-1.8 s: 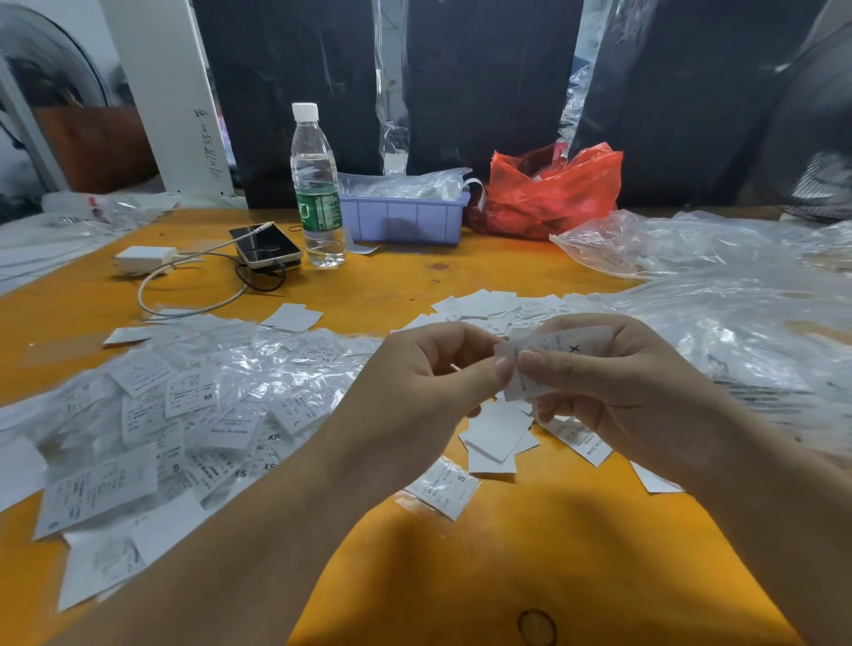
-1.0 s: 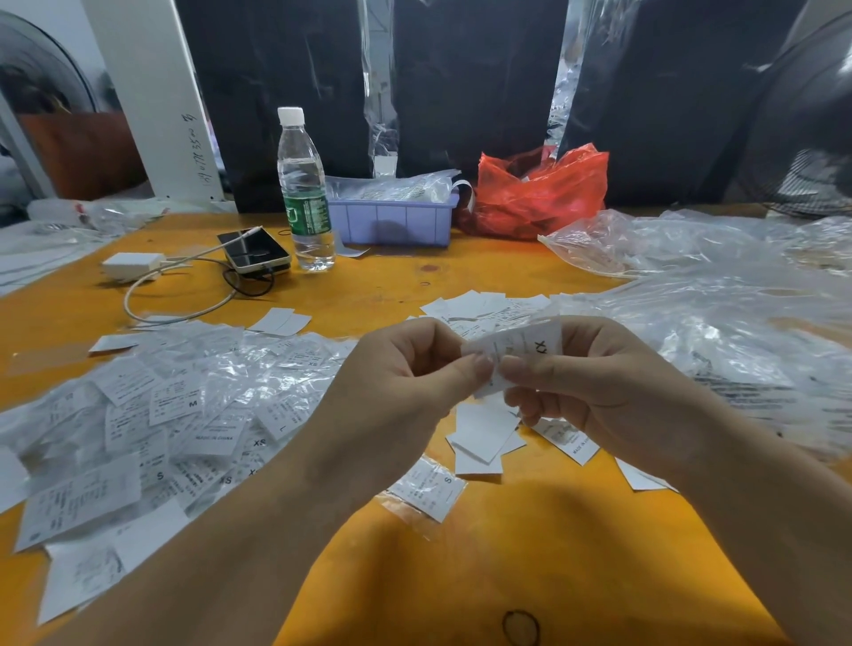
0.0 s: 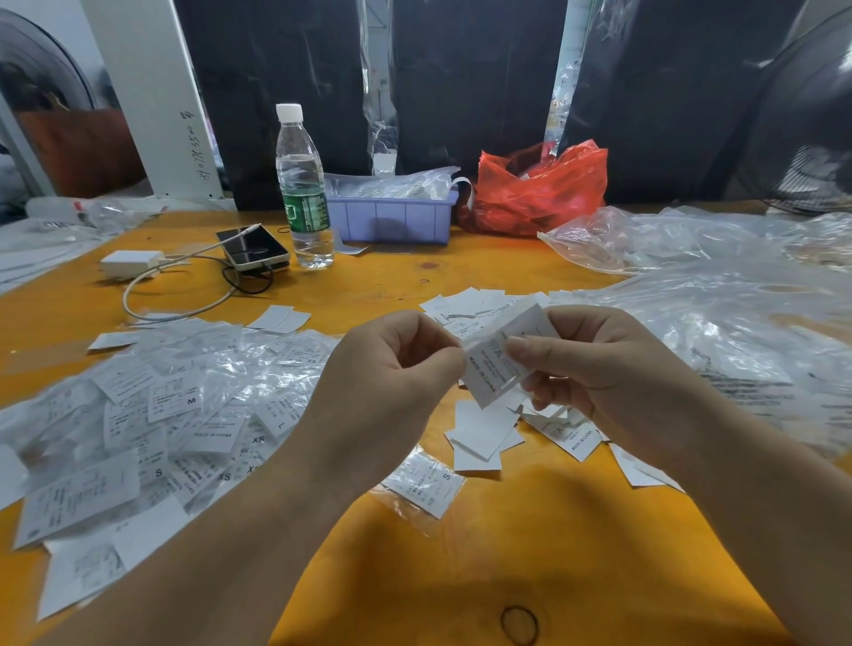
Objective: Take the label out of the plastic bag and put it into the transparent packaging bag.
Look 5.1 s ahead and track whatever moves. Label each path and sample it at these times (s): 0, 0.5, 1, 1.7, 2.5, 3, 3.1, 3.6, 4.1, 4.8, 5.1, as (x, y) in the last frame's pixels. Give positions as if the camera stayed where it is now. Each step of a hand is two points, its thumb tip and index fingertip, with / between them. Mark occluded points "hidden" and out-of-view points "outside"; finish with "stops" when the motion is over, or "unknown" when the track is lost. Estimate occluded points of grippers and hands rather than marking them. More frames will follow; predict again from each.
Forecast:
white printed garment label: (507, 353) (514, 360) (507, 370) (386, 435) hidden hidden hidden hidden hidden hidden hidden
small transparent packaging bag: (503, 352) (508, 359) (505, 374) (395, 419) hidden hidden hidden hidden hidden hidden hidden
white XS size label: (482, 428) (482, 428) (482, 428) (482, 428) (504, 426) (519, 422) (524, 424) (534, 426) (558, 438) (585, 423) (549, 372)
left hand: (454, 343)/(467, 370) (472, 357)/(471, 389) (524, 398)/(495, 334) (389, 384)/(388, 389) (506, 434)/(483, 435) (516, 424)/(501, 419) (512, 418)/(503, 414) (493, 417)/(514, 398) (510, 426)/(509, 437) (519, 423)/(533, 423) (488, 373)/(506, 382)
right hand: (514, 347)/(485, 351) (512, 347)/(499, 359) (509, 360)/(489, 371) (504, 377)/(504, 363) (570, 324)/(562, 325) (611, 311)/(607, 313) (599, 331)/(596, 343) (651, 349)/(644, 353) (641, 352)/(657, 356) (649, 327)/(634, 329) (545, 310)/(552, 326)

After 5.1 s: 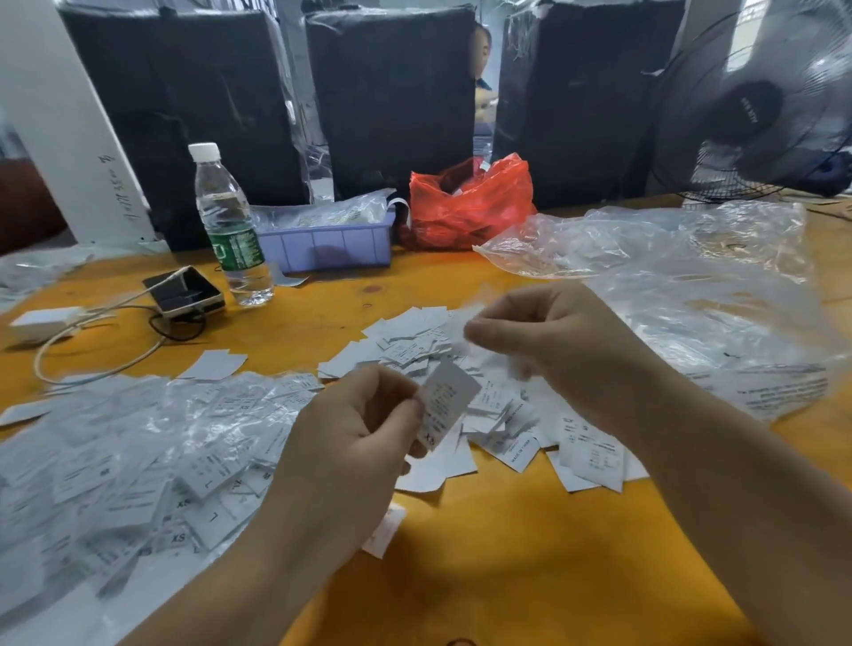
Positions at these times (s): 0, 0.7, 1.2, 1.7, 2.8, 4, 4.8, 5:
white XS size label: (443, 401) (381, 356) (355, 331) (360, 349) (375, 358) (399, 379) (375, 360) (369, 356)
small transparent packaging bag: (482, 333) (425, 398) (412, 404) (406, 403) (423, 426) (431, 440) (436, 426) (439, 416)
left hand: (414, 398)/(429, 406) (369, 363)/(370, 359) (351, 361)/(360, 357) (357, 375)/(363, 380) (368, 377)/(371, 381) (416, 390)/(417, 401) (371, 351)/(387, 371) (368, 349)/(384, 367)
right hand: (457, 331)/(468, 345) (409, 404)/(443, 398) (401, 417)/(397, 419) (391, 425)/(391, 425) (403, 431)/(396, 442) (401, 436)/(394, 439) (402, 422)/(426, 434) (401, 417)/(421, 423)

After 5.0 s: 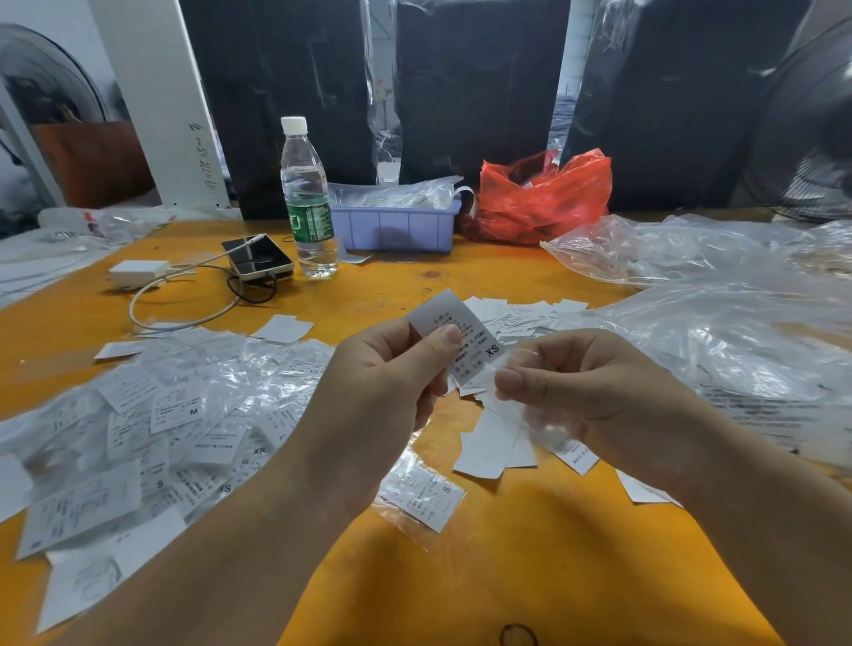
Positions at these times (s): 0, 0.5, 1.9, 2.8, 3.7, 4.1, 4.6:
white XS size label: (455, 336) (462, 338) (462, 330) (458, 329) (468, 344) (468, 350) (466, 354)
small transparent packaging bag: (524, 404) (529, 407) (508, 413) (516, 409) (514, 413) (517, 407) (528, 401)
left hand: (457, 329)/(467, 349) (469, 336)/(491, 335) (466, 329)/(480, 336) (465, 335)/(483, 341) (467, 346)/(481, 349) (471, 358)/(480, 350) (466, 364)/(477, 363)
right hand: (490, 399)/(501, 409) (494, 393)/(492, 409) (501, 401)/(470, 391) (504, 392)/(478, 368) (500, 394)/(473, 370) (506, 380)/(477, 374) (513, 363)/(487, 370)

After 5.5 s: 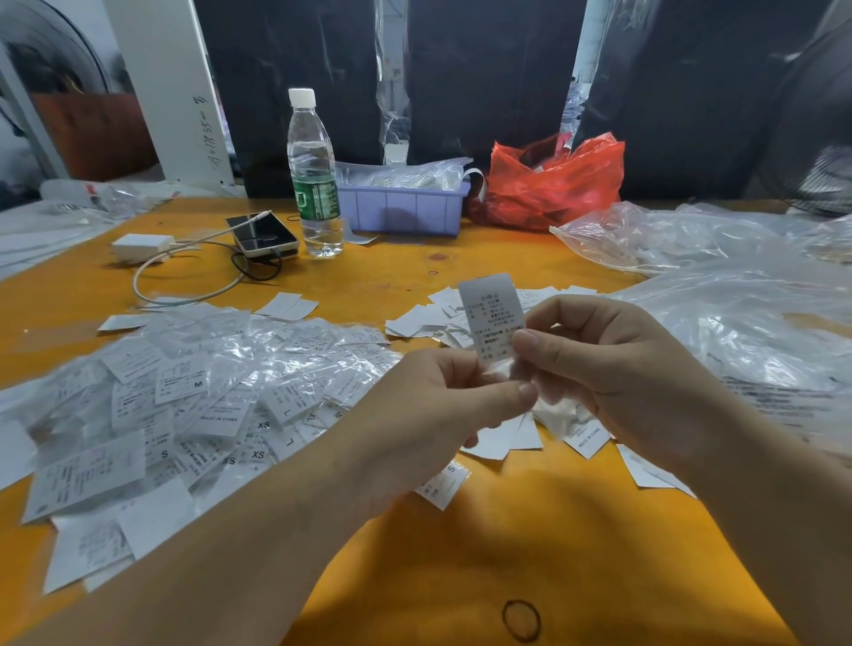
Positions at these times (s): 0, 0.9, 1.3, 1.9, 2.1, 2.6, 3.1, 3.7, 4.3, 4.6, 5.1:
white XS size label: (493, 317) (526, 295) (534, 296) (542, 287) (546, 286) (547, 298) (542, 309) (515, 329) (530, 367) (524, 371) (507, 388)
small transparent packaging bag: (537, 386) (511, 371) (508, 378) (515, 373) (525, 381) (539, 383) (530, 390) (531, 409) (524, 415) (515, 409) (502, 406)
left hand: (536, 391)/(533, 404) (491, 357)/(484, 369) (496, 364)/(486, 375) (517, 385)/(501, 388) (525, 395)/(512, 396) (509, 382)/(516, 398) (509, 386)/(513, 398) (512, 371)/(507, 396) (524, 391)/(516, 409) (517, 378)/(508, 402) (504, 365)/(489, 391)
right hand: (522, 344)/(503, 350) (544, 326)/(520, 329) (553, 329)/(538, 336) (566, 316)/(538, 323) (573, 312)/(545, 324) (580, 322)/(549, 332) (559, 334)/(550, 348) (547, 359)/(523, 365) (560, 341)/(541, 342) (558, 350)/(546, 352) (548, 354)/(530, 358)

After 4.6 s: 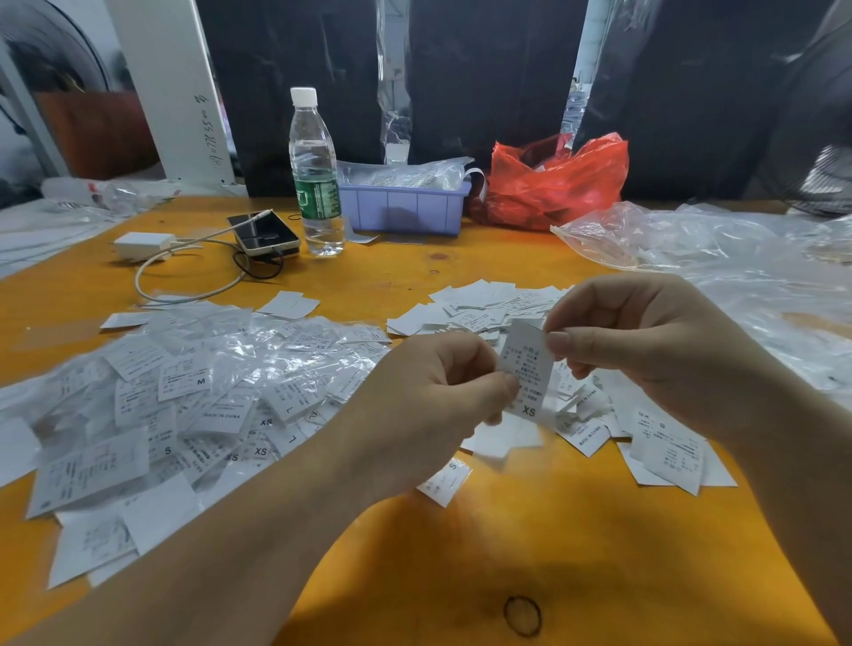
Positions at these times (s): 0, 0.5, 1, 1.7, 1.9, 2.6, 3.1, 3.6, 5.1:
white XS size label: (526, 369) (508, 386) (496, 398) (482, 404) (482, 417) (376, 426) hidden hidden hidden
small transparent packaging bag: (516, 406) (503, 404) (493, 408) (485, 407) (487, 419) (390, 410) hidden hidden hidden
white 1XX size label: (490, 441) (490, 441) (490, 441) (490, 441) (490, 441) (490, 441) (510, 422) (528, 414) hidden
left hand: (519, 375)/(509, 399) (505, 363)/(490, 389) (498, 353)/(492, 384) (503, 356)/(498, 388) (496, 362)/(490, 390) (392, 365)/(390, 363) (540, 438)/(525, 381) (519, 413)/(521, 383) unknown
right hand: (559, 347)/(547, 350) (549, 351)/(532, 356) (532, 359)/(520, 364) (514, 379)/(502, 382) (511, 375)/(513, 363) (539, 358)/(537, 356) (644, 323)/(621, 335) (672, 327)/(649, 331) (680, 359)/(685, 352)

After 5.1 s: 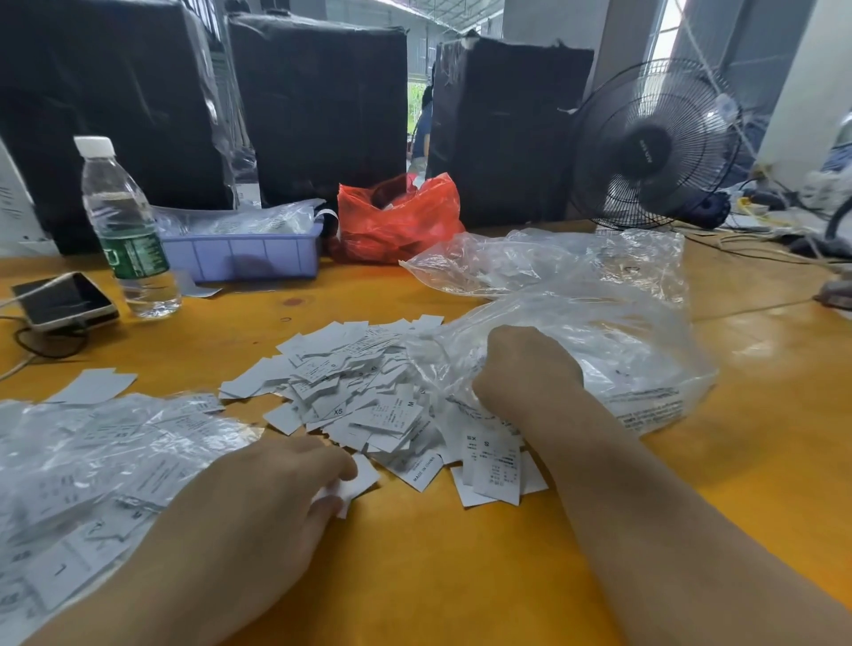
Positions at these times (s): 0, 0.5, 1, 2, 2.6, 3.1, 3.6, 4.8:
white 1XX size label: hidden hidden (353, 483) hidden hidden (224, 487) (192, 489) (183, 492)
small transparent packaging bag: hidden hidden hidden (322, 402) (332, 424) (317, 397) (311, 399) (326, 363)
right hand: (500, 375)/(500, 369) (510, 382)/(506, 375) (497, 350)/(483, 334) (345, 396)/(340, 366) (313, 418)/(313, 407) (327, 382)/(341, 387) (313, 415)/(309, 424) (342, 363)/(357, 372)

